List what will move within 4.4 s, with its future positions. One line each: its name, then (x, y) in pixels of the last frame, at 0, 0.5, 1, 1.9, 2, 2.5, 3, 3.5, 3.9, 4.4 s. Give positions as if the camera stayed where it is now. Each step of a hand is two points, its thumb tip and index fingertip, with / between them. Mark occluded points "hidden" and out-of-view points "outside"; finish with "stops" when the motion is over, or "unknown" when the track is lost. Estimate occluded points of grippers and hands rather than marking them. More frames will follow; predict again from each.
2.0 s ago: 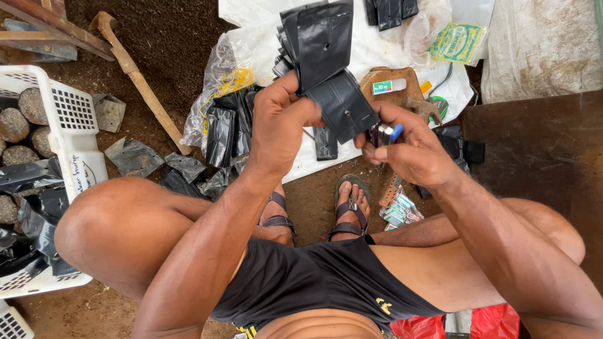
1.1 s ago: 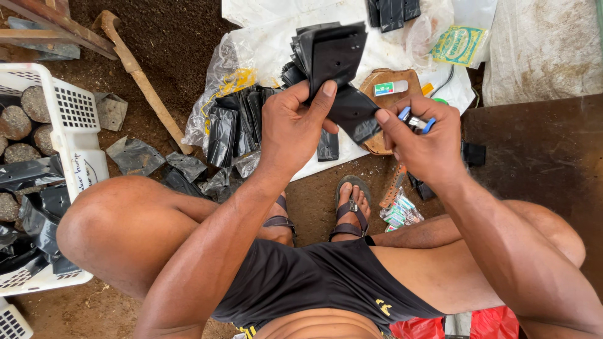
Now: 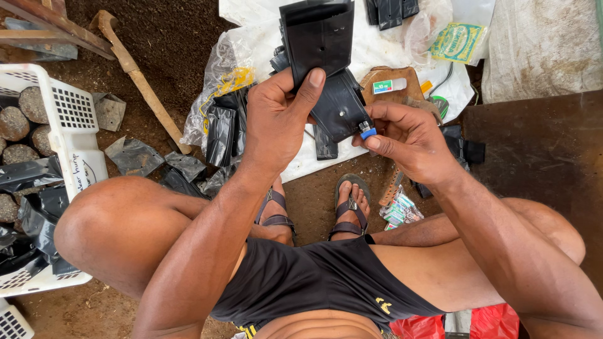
stack of black plastic bags: (325, 66) (328, 68) (340, 82) (338, 79) (334, 75) (312, 57) (326, 65) (328, 67) (337, 78) (334, 74)
blue stapler: (367, 130) (368, 128) (417, 126) (417, 119) (404, 120) (363, 127) (366, 126) (386, 128) (403, 118) (402, 127)
left hand: (319, 76)/(330, 79) (322, 81)/(334, 81) (345, 117)/(344, 95) (334, 90)/(339, 96) (328, 83)/(338, 90) (307, 69)/(320, 75) (320, 80)/(332, 79) (323, 82)/(332, 84) (334, 93)/(341, 103) (330, 87)/(336, 96)
right hand: (368, 140)/(354, 117) (365, 136)/(358, 122) (381, 124)/(378, 117) (380, 117)/(383, 123) (374, 123)/(372, 116) (363, 141)/(359, 116) (366, 138)/(360, 115) (372, 152)/(363, 121) (365, 131)/(379, 108) (372, 119)/(381, 119)

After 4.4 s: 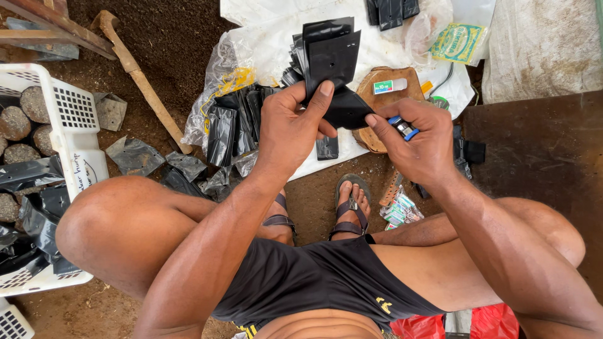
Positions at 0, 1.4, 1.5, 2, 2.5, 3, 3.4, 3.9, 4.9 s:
stack of black plastic bags: (334, 73) (310, 59) (311, 59) (324, 67) (327, 69) (327, 71) (335, 75) (337, 78) (329, 69)
blue stapler: hidden hidden hidden (365, 132) hidden (402, 133) hidden hidden (364, 128)
left hand: (330, 86)/(336, 96) (307, 65)/(318, 81) (307, 68)/(317, 81) (320, 78)/(328, 86) (324, 78)/(329, 92) (326, 88)/(334, 83) (331, 89)/(341, 102) (333, 90)/(338, 98) (325, 80)/(332, 87)
right hand: (373, 119)/(382, 118) (368, 143)/(361, 120) (367, 143)/(359, 120) (367, 141)/(360, 120) (367, 138)/(363, 124) (361, 138)/(360, 130) (362, 129)/(379, 119) (380, 115)/(385, 119) (368, 141)/(358, 118)

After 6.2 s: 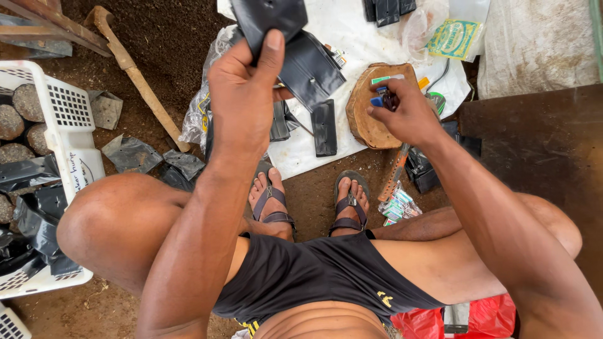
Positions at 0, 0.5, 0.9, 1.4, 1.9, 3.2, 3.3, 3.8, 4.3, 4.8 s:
stack of black plastic bags: (287, 38) (282, 20) (277, 8) outside outside (281, 23) (283, 24) (321, 48) (329, 55) (333, 55)
orange stapler: hidden hidden hidden hidden hidden (357, 89) (357, 102) (369, 125) (364, 125) (367, 130)
left hand: (276, 38)/(291, 42) (268, 21)/(286, 29) (266, 9)/(284, 20) (262, 8)/(283, 23) (267, 11)/(285, 23) (279, 33)/(291, 40) (282, 37)/(294, 43) (319, 58)/(327, 61) (324, 65)/(332, 67) (329, 66)/(337, 72)
right hand: (371, 113)/(377, 94) (375, 99)/(388, 84) (374, 101)/(398, 81) (305, 84)/(310, 84) (330, 95)/(346, 95) (346, 99)/(354, 92) (350, 111)/(359, 102) (358, 130)/(369, 118) (354, 137)/(369, 117) (375, 140)/(361, 111)

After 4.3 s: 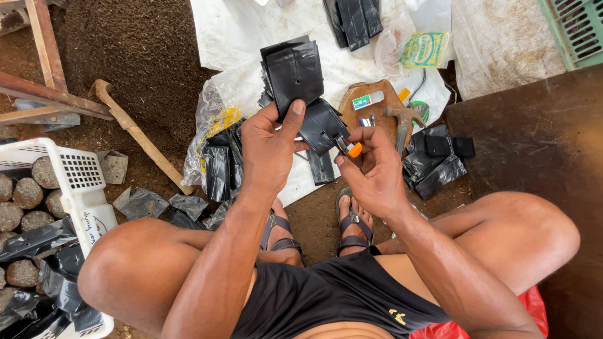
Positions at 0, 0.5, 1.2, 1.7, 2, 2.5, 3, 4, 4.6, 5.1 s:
stack of black plastic bags: (303, 94) (307, 94) (313, 99) (315, 98) (315, 99) (316, 101) (318, 102) (323, 108) (328, 111) (322, 110)
orange stapler: (348, 147) (351, 151) (351, 158) (354, 158) (355, 157) (355, 159) (356, 158) (388, 158) (401, 144) (379, 148)
left hand: (300, 104)/(308, 103) (304, 104)/(313, 106) (309, 110)/(317, 111) (310, 109)/(318, 108) (310, 109)/(318, 108) (311, 111)/(319, 112) (312, 113)/(321, 112) (317, 119)/(327, 117) (323, 124)/(337, 130) (316, 119)/(325, 134)
right hand: (341, 159)/(351, 139) (358, 160)/(343, 135) (352, 172)/(346, 140) (356, 171)/(349, 138) (359, 171)/(350, 141) (357, 172)/(352, 141) (358, 169)/(353, 142) (353, 164)/(355, 152) (362, 147)/(374, 134) (350, 152)/(363, 148)

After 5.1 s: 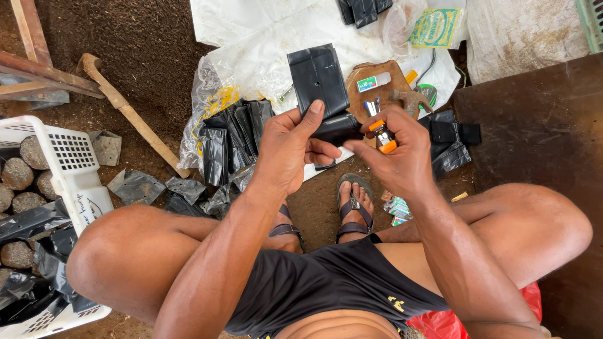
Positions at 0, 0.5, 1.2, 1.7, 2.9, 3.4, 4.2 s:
stack of black plastic bags: (322, 94) (322, 98) (294, 77) (310, 85) (328, 96) (318, 97) (294, 77)
orange stapler: (383, 137) (397, 134) (353, 143) (356, 150) (404, 150) (394, 142) (355, 139)
left hand: (316, 105)/(325, 121) (319, 107)/(328, 116) (287, 83)/(301, 86) (304, 94)/(314, 104) (332, 134)/(329, 109) (312, 104)/(323, 119) (289, 87)/(302, 88)
right hand: (352, 140)/(366, 136) (365, 130)/(371, 139) (359, 155)/(345, 135) (358, 162)/(348, 136) (369, 149)/(364, 130) (359, 136)/(363, 139) (359, 153)/(347, 133)

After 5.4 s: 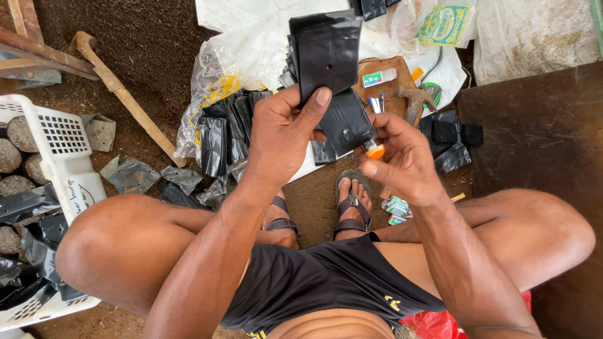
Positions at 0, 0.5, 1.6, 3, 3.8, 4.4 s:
stack of black plastic bags: (332, 80) (340, 89) (306, 70) (334, 94) (339, 90) (319, 72)
orange stapler: (372, 148) (409, 138) (363, 141) (415, 147) (417, 135) (366, 141)
left hand: (324, 94)/(335, 98) (335, 104)/(344, 111) (303, 79)/(314, 84) (336, 129)/(338, 105) (337, 103)/(339, 112) (314, 85)/(324, 90)
right hand: (367, 163)/(362, 134) (369, 137)/(382, 122) (371, 150)/(355, 125) (375, 144)/(375, 137) (380, 130)/(377, 133) (366, 153)/(358, 132)

